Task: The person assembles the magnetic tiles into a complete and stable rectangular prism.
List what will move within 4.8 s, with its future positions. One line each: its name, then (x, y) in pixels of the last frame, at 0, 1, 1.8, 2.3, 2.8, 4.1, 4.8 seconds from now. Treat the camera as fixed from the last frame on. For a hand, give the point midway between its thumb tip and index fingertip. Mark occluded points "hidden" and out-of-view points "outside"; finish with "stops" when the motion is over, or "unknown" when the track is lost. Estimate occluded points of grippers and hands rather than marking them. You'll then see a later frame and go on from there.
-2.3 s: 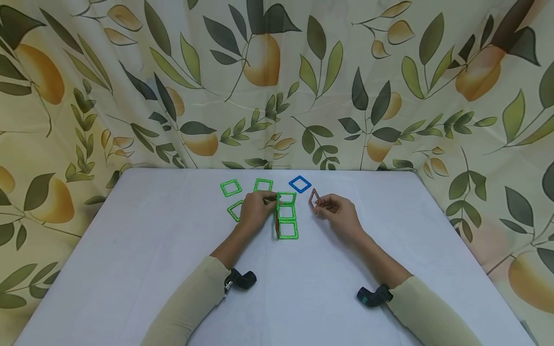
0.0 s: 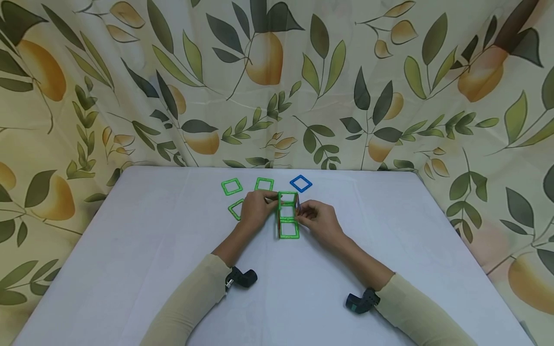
blue square tile: (300, 183) (300, 183) (302, 183) (306, 184) (310, 187) (312, 204) (309, 220)
right hand: (306, 215) (321, 187) (317, 186) (321, 186) (325, 189) (322, 210) (317, 227)

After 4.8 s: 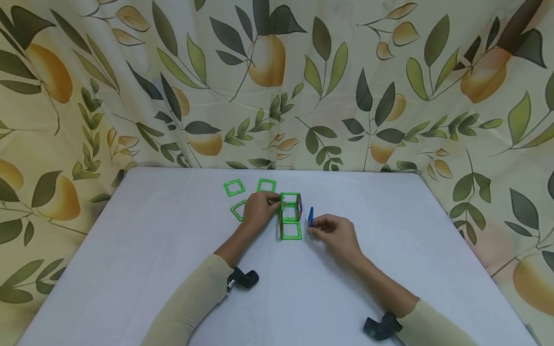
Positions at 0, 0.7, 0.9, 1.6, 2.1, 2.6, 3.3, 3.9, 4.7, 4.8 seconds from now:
red and blue square tile: (299, 207) (299, 207) (299, 207) (299, 207) (299, 207) (305, 207) (310, 219) (308, 227) stops
blue square tile: (311, 221) (304, 226) (302, 226) (302, 225) (302, 225) (302, 226) (297, 232) (288, 234) stops
left hand: (292, 199) (292, 199) (292, 199) (292, 199) (294, 199) (294, 200) (290, 207) (286, 219) stops
right hand: (319, 228) (314, 235) (312, 236) (312, 234) (323, 217) (318, 199) (327, 214) (325, 225) (321, 222) (321, 223)

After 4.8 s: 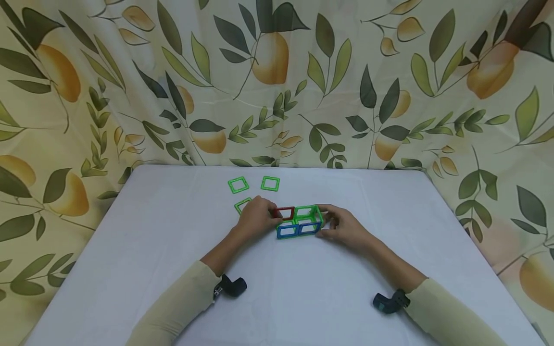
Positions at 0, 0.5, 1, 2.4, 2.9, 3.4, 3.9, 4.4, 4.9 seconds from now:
green square tile: (244, 205) (244, 205) (244, 205) (250, 208) (254, 205) (263, 212) (271, 219) stops
left hand: (290, 219) (290, 219) (290, 219) (260, 208) (265, 208) (275, 214) (282, 222) stops

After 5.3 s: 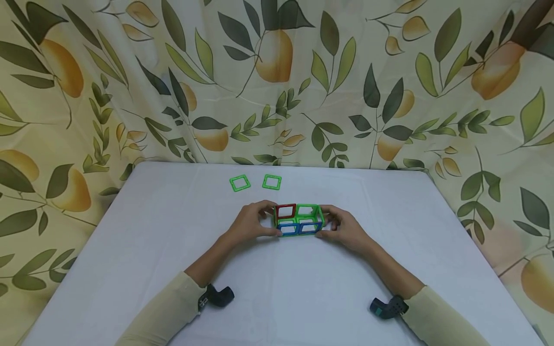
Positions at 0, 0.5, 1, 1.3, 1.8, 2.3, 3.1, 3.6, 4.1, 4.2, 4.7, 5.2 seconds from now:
green square tile: (240, 183) (240, 183) (240, 183) (240, 183) (240, 183) (240, 183) (240, 184) (240, 180) (256, 185) (260, 187) (270, 194) (281, 204)
left hand: (290, 220) (290, 220) (284, 218) (271, 204) (246, 184) (244, 184) (246, 186) (246, 182) (264, 187) (267, 188) (277, 195) (288, 206)

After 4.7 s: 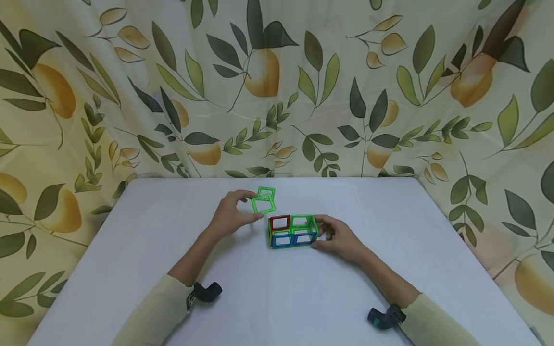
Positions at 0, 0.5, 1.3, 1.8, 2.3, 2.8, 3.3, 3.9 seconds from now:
green square tile: (263, 205) (274, 214) (279, 223) stops
left hand: (270, 206) (281, 216) (288, 225) (290, 227) (280, 206) (271, 199) (272, 194) (273, 192)

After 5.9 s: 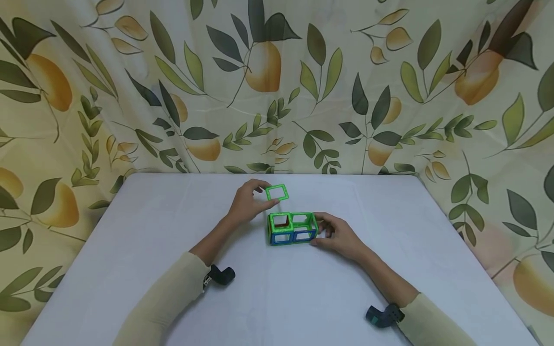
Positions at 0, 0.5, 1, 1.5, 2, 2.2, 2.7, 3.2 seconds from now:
green square tile: (277, 193) (291, 202) (300, 216) (303, 217) stops
left hand: (284, 194) (298, 203) (307, 215) (310, 217) stops

